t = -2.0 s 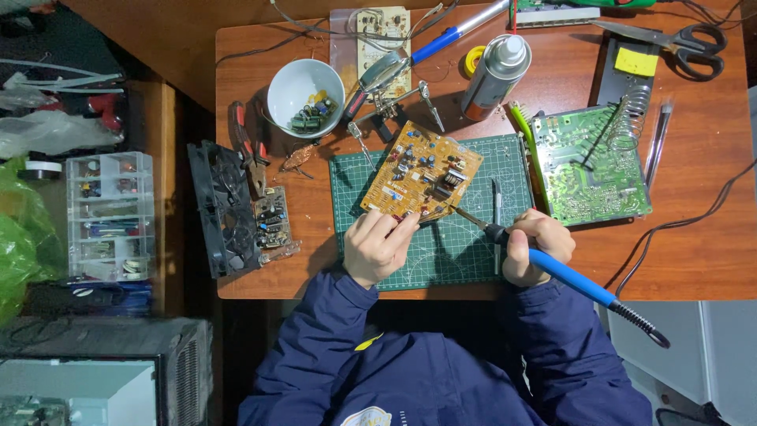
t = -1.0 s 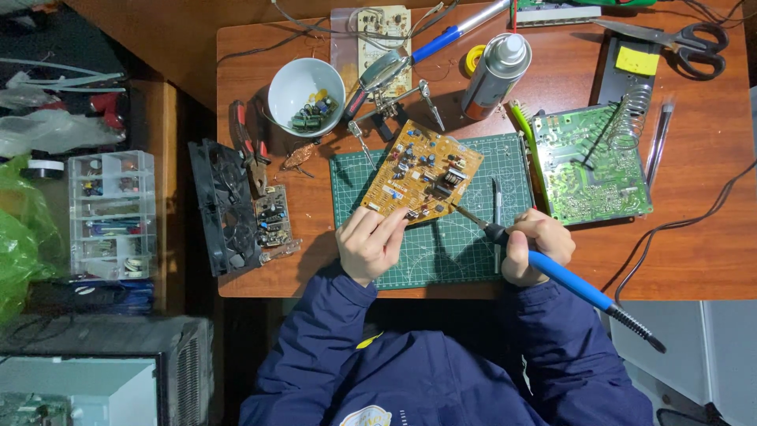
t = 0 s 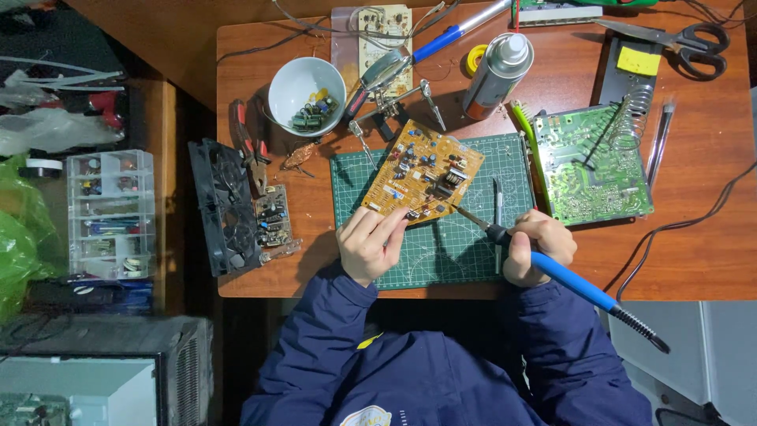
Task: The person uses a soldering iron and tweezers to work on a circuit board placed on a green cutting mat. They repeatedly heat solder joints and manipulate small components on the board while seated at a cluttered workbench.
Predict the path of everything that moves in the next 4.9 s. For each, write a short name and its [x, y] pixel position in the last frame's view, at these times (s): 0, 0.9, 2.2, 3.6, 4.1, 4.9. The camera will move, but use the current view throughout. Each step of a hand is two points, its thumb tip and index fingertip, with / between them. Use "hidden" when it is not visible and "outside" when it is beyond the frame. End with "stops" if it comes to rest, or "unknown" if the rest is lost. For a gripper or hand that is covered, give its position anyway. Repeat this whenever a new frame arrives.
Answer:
black curved tweezers: hidden hidden [403, 218] [401, 212] [394, 210] [392, 207]
left hand: [404, 220]/[406, 210] [405, 220]/[407, 211] [404, 222]/[408, 213] [393, 217]/[397, 208] [377, 221]/[389, 205] [407, 216]/[394, 199]

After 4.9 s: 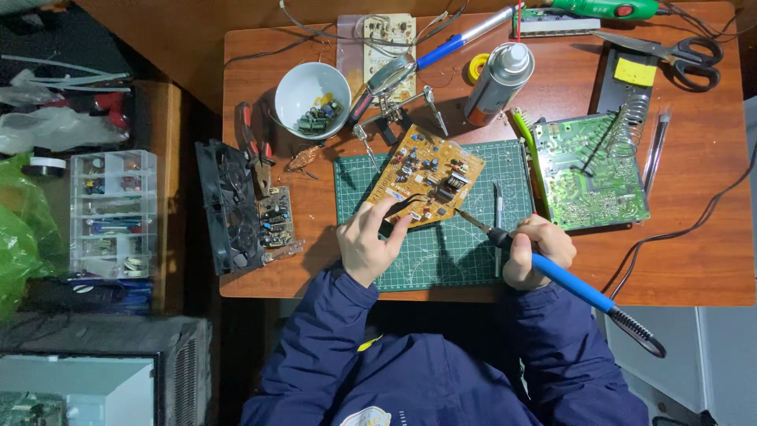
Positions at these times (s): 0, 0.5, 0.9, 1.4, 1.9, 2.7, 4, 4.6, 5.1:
black curved tweezers: [395, 209] [407, 243] [404, 238] [405, 246] [404, 247] [404, 246] [414, 253] stops
left hand: [409, 218]/[397, 202] [416, 225]/[406, 214] [410, 222]/[402, 212] [412, 220]/[406, 218] [413, 221]/[410, 217] [410, 219]/[410, 216] [403, 260]/[414, 252] [410, 263]/[416, 255] [411, 262]/[415, 255]
right hand: [519, 234]/[511, 238] [529, 234]/[520, 239] [526, 234]/[516, 239] [525, 232]/[516, 238] [524, 231]/[517, 237] [513, 231]/[507, 237] [532, 246]/[521, 245] [530, 240]/[519, 244] [545, 237]/[533, 242]

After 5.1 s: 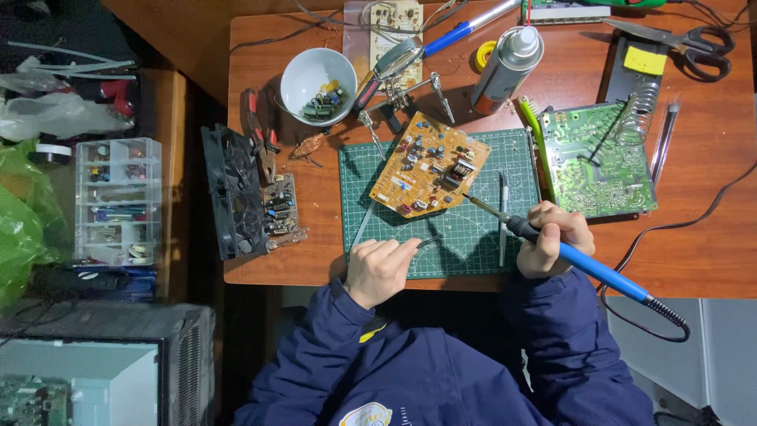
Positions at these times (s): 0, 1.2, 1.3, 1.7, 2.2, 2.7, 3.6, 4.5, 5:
left hand: [416, 250]/[420, 243] [421, 249]/[422, 244] [421, 249]/[422, 244] [416, 246]/[420, 240] [419, 247]/[425, 240] [419, 234]/[427, 228] [419, 206]/[427, 198] [423, 210]/[426, 199] [416, 208]/[428, 196]
right hand: [551, 225]/[539, 231] [552, 223]/[540, 228] [551, 224]/[540, 228] [552, 223]/[541, 228] [547, 221]/[538, 227] [553, 219]/[542, 224] [539, 219]/[529, 223] [526, 215]/[519, 221] [529, 216]/[521, 222]

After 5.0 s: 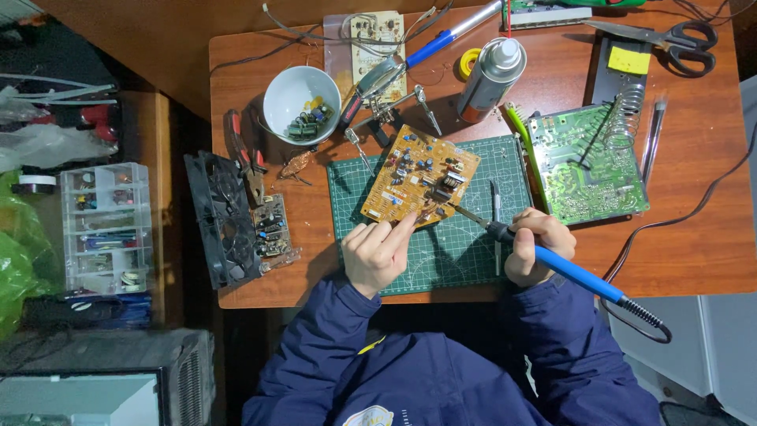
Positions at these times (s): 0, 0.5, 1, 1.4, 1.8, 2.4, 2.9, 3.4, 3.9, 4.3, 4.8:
blue soldering iron: [549, 258] [543, 261] [539, 259] [536, 258] [535, 257] [532, 254] [533, 253] [532, 256] [532, 258] stops
right hand: [522, 228]/[514, 232] [514, 229]/[506, 233] [499, 221]/[499, 232] [500, 220]/[496, 230] [500, 220]/[498, 230] [496, 218]/[493, 228] [498, 218]/[495, 228] [496, 219]/[494, 229] [497, 223]/[495, 231] [496, 224]/[493, 230] [495, 229]/[493, 234]

